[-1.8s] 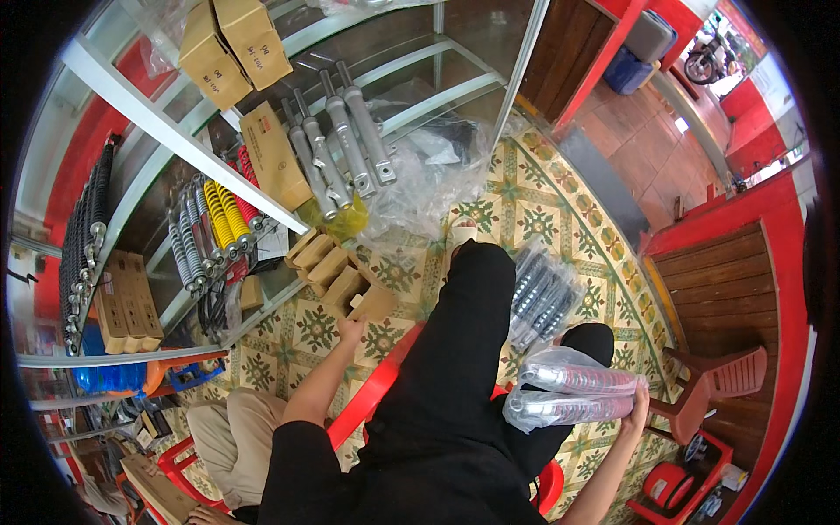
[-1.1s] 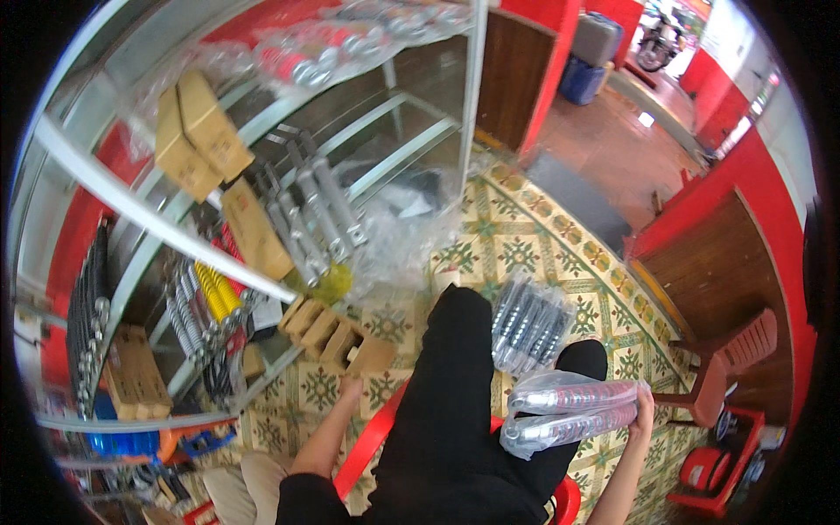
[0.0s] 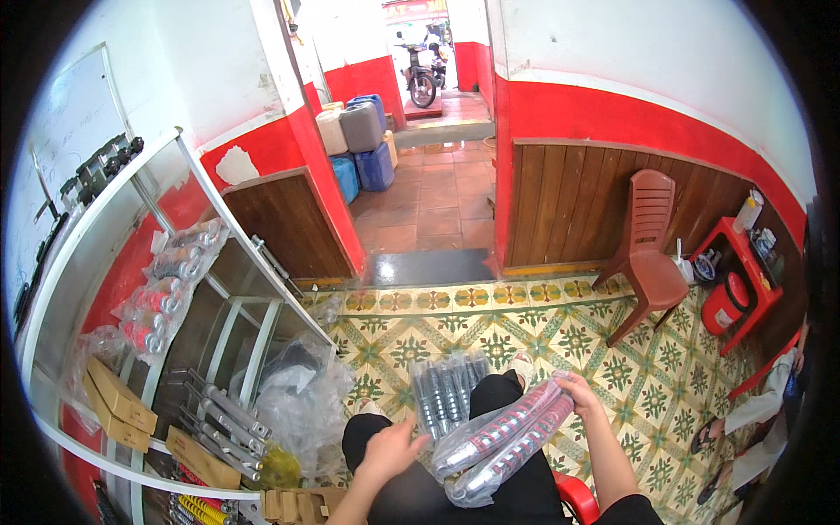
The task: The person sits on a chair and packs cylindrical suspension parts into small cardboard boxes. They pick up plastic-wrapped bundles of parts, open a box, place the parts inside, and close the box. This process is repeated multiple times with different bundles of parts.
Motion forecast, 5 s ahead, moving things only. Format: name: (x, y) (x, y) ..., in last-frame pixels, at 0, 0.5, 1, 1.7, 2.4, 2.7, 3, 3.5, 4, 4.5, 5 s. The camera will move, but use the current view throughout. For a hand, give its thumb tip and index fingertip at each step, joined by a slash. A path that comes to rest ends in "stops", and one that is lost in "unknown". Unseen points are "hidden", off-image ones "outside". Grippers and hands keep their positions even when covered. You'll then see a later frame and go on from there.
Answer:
plastic-wrapped red shock absorber: (517, 450) (524, 444) (524, 446) (524, 446) (524, 438) (519, 439) (518, 436) (511, 439) (484, 447) (472, 423) (411, 394)
plastic-wrapped red shock absorber: (500, 429) (509, 428) (511, 432) (510, 430) (510, 420) (505, 420) (505, 420) (501, 422) (488, 415) (462, 406) (430, 390)
left hand: (430, 440)/(408, 416) (508, 466)/(483, 433) (508, 475)/(476, 456) (528, 476)/(513, 426) (510, 470)/(491, 420) (512, 468)/(488, 420) (513, 468)/(487, 419) (509, 464)/(490, 415) (491, 428)/(494, 405) (467, 416)/(474, 407) (436, 413)/(447, 403)
right hand: (556, 381)/(555, 377) (554, 381)/(551, 378) (551, 385)/(549, 380) (558, 386)/(554, 382) (529, 503)/(522, 500) (494, 498)/(482, 502) (488, 479)/(470, 486) (484, 471)/(471, 468) (493, 469)/(481, 472) (498, 458)/(493, 462) (439, 415)/(441, 421)

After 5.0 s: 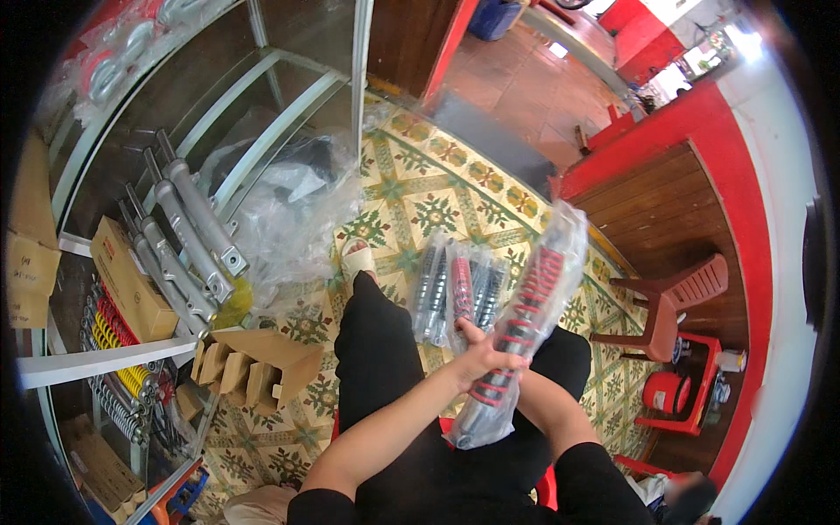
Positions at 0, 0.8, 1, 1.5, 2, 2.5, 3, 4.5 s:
plastic-wrapped red shock absorber: (461, 291) (438, 279) (431, 285) stops
plastic-wrapped red shock absorber: (522, 324) (526, 328) (529, 335) (527, 340) (520, 327) (519, 315) (512, 297) (441, 291)
left hand: (523, 362)/(526, 348) (521, 368)/(525, 354) (527, 366)/(529, 347) (526, 373)/(527, 350) (525, 366)/(522, 335) (522, 341)/(510, 311) (516, 315)/(506, 285) (529, 347)/(528, 340)
right hand: (460, 322)/(453, 326) (423, 319)/(426, 325) (417, 320)/(420, 326) (412, 321)/(420, 330) (438, 315)/(437, 319) (510, 314)/(484, 308) (483, 337)/(482, 334) (433, 320)/(439, 316)

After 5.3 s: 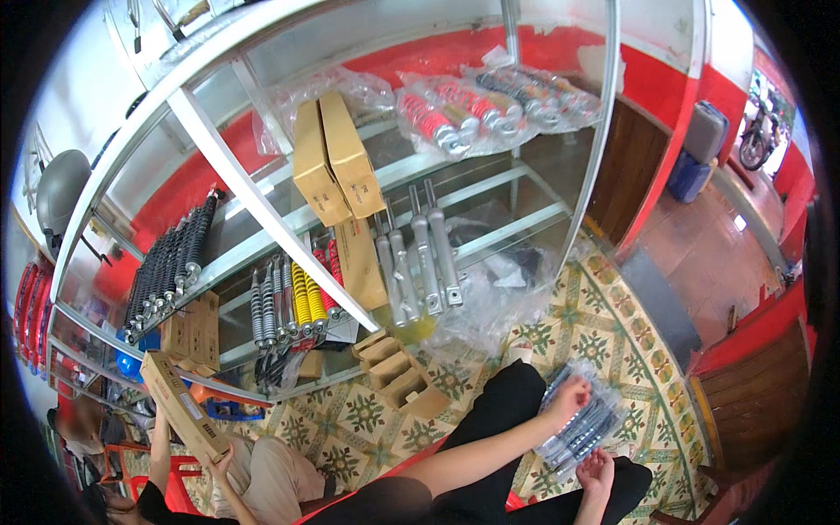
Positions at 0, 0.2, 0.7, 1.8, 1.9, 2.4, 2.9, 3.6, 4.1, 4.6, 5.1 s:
long brown cardboard box: (315, 164) (315, 164) (315, 164) (312, 165) (315, 166) (314, 166) (324, 185) (324, 209) (337, 281) (418, 381) (547, 424)
left hand: (584, 385)/(580, 388) (563, 371)/(553, 371) (364, 264)/(360, 244) (314, 220)/(344, 214) (315, 212)/(349, 207) (326, 205)/(348, 203) (322, 228)/(354, 213) (309, 221)/(336, 208) (324, 293)/(350, 282) (410, 371)/(435, 367) (504, 444)/(505, 397)
right hand: (598, 452)/(601, 449) (599, 434)/(598, 434) (593, 430)/(591, 432) (597, 433)/(595, 433) (597, 433)/(594, 432) (593, 431)/(594, 428) (579, 436)/(579, 433) (573, 431)/(573, 429) (564, 426)/(563, 424) (561, 423)/(564, 418) (536, 418)/(556, 384)

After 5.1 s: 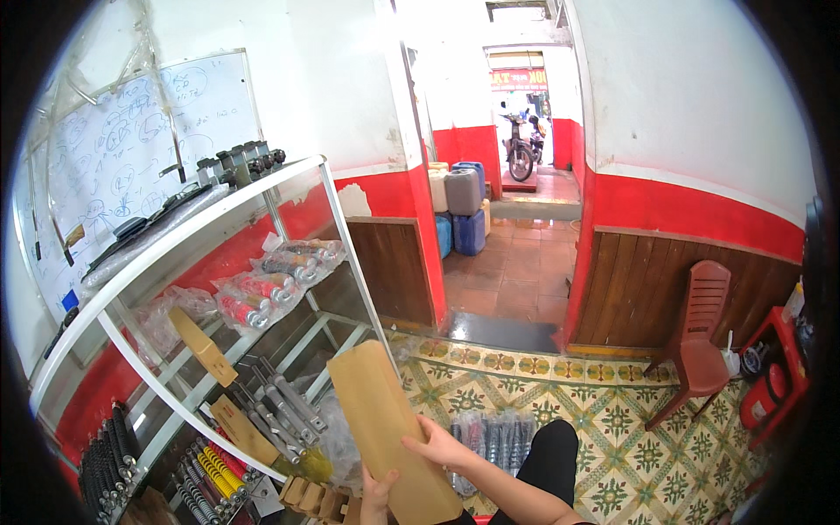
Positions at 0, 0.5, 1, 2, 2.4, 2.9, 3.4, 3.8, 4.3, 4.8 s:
long brown cardboard box: (392, 433) (383, 428) (385, 431) (375, 430) (382, 436) (385, 426) (393, 431) (384, 441) (368, 445) (329, 432)
pair of plastic-wrapped red shock absorbers: hidden hidden hidden hidden hidden (390, 424) (397, 435) (387, 448) (370, 453) (329, 434)
left hand: (400, 473)/(380, 449) (403, 475)/(375, 438) (362, 448)/(340, 408) (361, 436)/(342, 397) (371, 451)/(345, 413) (386, 452)/(326, 403) (398, 465)/(366, 422) (375, 477)/(363, 434) (361, 472)/(349, 437) (321, 451)/(315, 421)
right hand: (401, 443)/(405, 421) (406, 468)/(403, 426) (406, 461)/(409, 419) (385, 448)/(401, 387) (390, 447)/(395, 389) (392, 377)/(394, 353) (394, 373)/(395, 366) (384, 383)/(384, 391) (370, 392)/(367, 395) (362, 440)/(363, 426)

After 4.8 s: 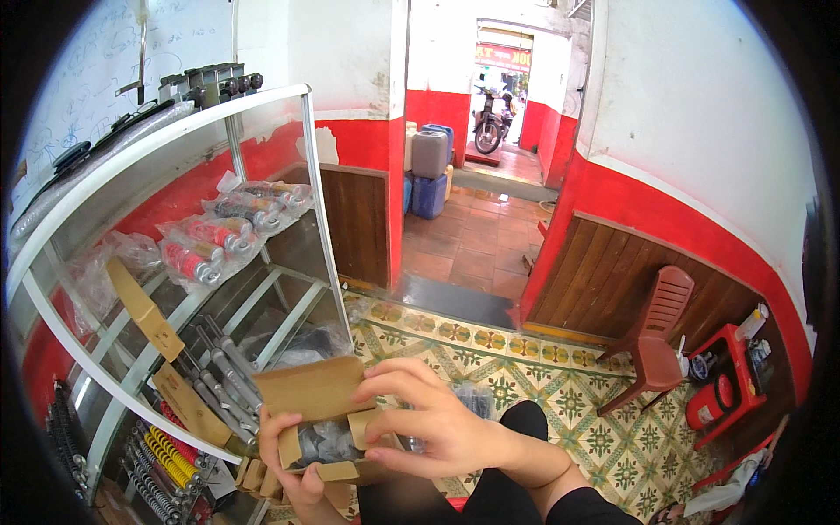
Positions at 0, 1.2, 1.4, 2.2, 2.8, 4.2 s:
long brown cardboard box: (325, 440) (352, 445) (361, 443) (355, 452) (339, 443) (330, 419)
pair of plastic-wrapped red shock absorbers: (325, 442) (354, 442) (364, 439) (364, 465) (326, 448) hidden
left hand: (315, 463)/(296, 420) (329, 452)/(311, 419) (330, 455)/(324, 409) (327, 476)/(347, 434) (305, 461)/(269, 418) (287, 460)/(250, 403)
right hand: (378, 451)/(378, 432) (408, 443)/(425, 436) (410, 449)/(420, 440) (368, 454)/(362, 438) (358, 452)/(341, 427) (342, 473)/(298, 444)

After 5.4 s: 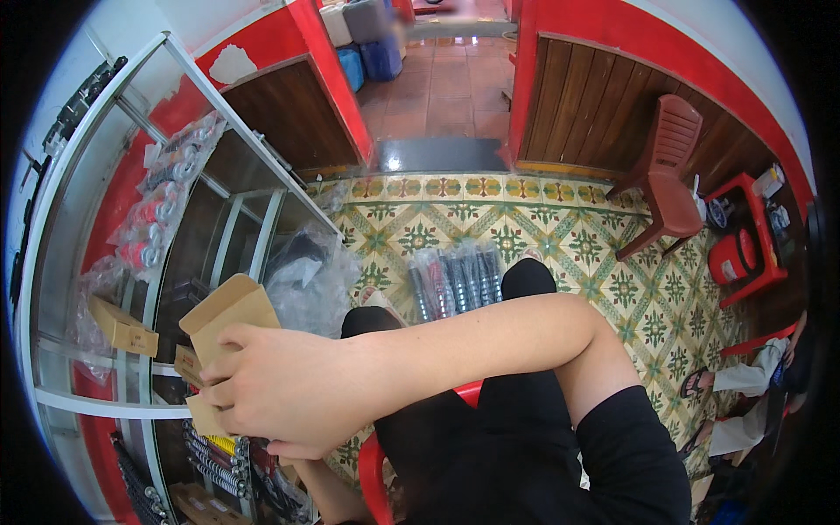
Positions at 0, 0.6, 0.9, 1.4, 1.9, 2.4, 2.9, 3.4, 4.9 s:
long brown cardboard box: (236, 354) (249, 349) (293, 331) (514, 334) (510, 362) (498, 362) (497, 356) (485, 376) (283, 380)
pair of plastic-wrapped red shock absorbers: hidden hidden hidden (556, 294) (565, 305) (572, 313) (577, 319) (573, 323) (555, 341)
left hand: (291, 436)/(243, 388) (341, 414)/(297, 373) (374, 391)/(338, 349) (480, 368)/(470, 343) (531, 343)/(494, 343) (526, 336)/(487, 337) (525, 331)/(484, 340) (502, 355)/(467, 354) (297, 419)/(267, 390)
right hand: (278, 446)/(243, 426) (287, 444)/(249, 420) (322, 425)/(264, 389) (551, 307)/(548, 256) (585, 312)/(572, 308) (574, 307)/(560, 307) (576, 304)/(566, 303) (583, 301)/(581, 299) (601, 287)/(598, 285)

